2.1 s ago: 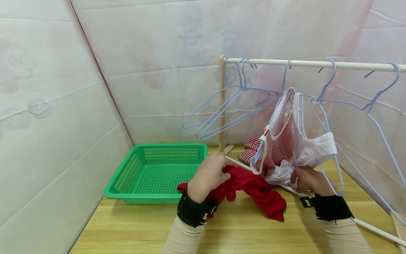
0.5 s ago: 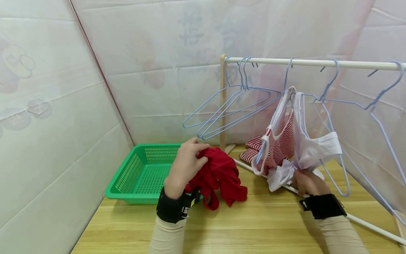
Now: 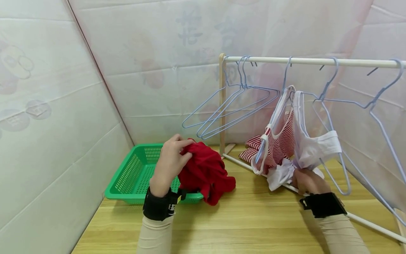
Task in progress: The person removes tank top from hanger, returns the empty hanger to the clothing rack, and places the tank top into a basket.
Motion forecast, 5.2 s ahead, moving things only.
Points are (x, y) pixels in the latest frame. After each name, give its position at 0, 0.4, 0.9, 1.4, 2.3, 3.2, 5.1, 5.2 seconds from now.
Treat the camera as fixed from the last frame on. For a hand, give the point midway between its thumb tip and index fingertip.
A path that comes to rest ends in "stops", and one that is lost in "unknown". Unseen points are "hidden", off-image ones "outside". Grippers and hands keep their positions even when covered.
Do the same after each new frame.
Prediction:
red tank top: (204, 171) (201, 169) (197, 169) (192, 168) (182, 165) (162, 170) (165, 177) (165, 177)
left hand: (195, 148) (187, 145) (178, 145) (168, 144) (147, 142) (148, 145) (176, 159) (177, 158)
right hand: (306, 189) (307, 190) (307, 190) (307, 190) (307, 190) (306, 190) (300, 189) (296, 187)

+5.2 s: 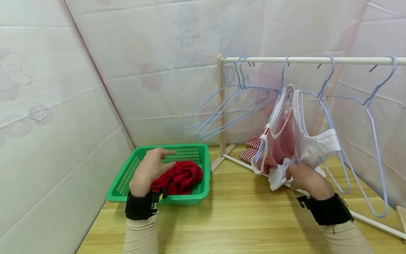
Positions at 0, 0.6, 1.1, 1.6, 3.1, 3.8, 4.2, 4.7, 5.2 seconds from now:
left hand: (177, 160) (196, 168) (215, 183) (215, 193) (213, 196) stops
right hand: (297, 186) (291, 184) (290, 184) (290, 184) (313, 136) (341, 127) (333, 126) (335, 127) (346, 128)

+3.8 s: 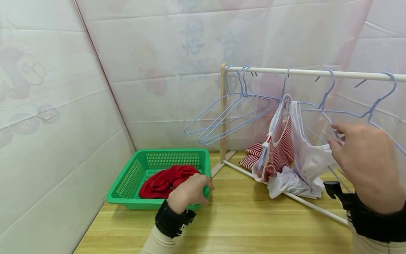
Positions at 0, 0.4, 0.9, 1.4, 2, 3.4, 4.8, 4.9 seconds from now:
white tank top: (307, 161) (307, 162) (308, 162) (309, 161) (315, 162) (307, 183) hidden hidden
light blue wire hanger: (326, 126) (322, 127) (320, 127) (326, 126) (338, 127) (328, 156) hidden hidden
right hand: (339, 136) (331, 135) (333, 136) (344, 137) (354, 135) (352, 175) unknown

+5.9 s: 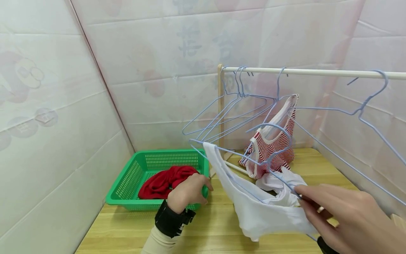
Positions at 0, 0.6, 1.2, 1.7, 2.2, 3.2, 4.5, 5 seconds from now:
white tank top: (260, 208) (252, 203) (251, 201) (252, 203) (251, 205) (248, 212) (250, 206) (252, 206)
light blue wire hanger: (261, 171) (247, 161) (249, 161) (251, 164) (248, 167) (252, 173) (259, 168) (264, 167)
left hand: (213, 201) (213, 200) (213, 200) (207, 193) (217, 170) (218, 179) (214, 181) (211, 179)
right hand: (300, 204) (285, 179) (283, 172) (284, 171) (281, 174) (266, 179) (273, 170) (279, 168)

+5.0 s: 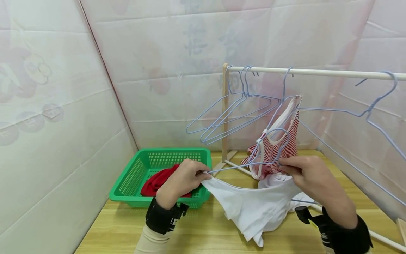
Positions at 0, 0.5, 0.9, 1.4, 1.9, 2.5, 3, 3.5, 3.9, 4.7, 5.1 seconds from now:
white tank top: (255, 206) (255, 206) (254, 204) (255, 201) (256, 203) (256, 205) (257, 207) (259, 211) (260, 211) stops
left hand: (214, 178) (214, 179) (211, 178) (206, 177) (208, 177) (215, 181) (223, 184) (228, 187) stops
right hand: (283, 169) (285, 169) (287, 169) (292, 167) (289, 167) (285, 166) (282, 167) (283, 166) (282, 167) (281, 165) (282, 163)

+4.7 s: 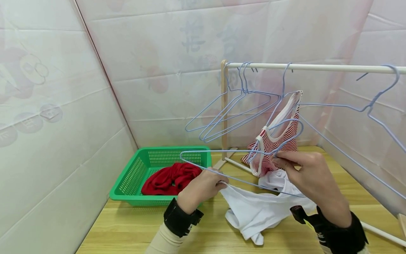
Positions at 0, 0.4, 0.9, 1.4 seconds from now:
left hand: (231, 188) (228, 186) (222, 181) (213, 177)
right hand: (280, 162) (282, 161) (287, 160) (289, 157)

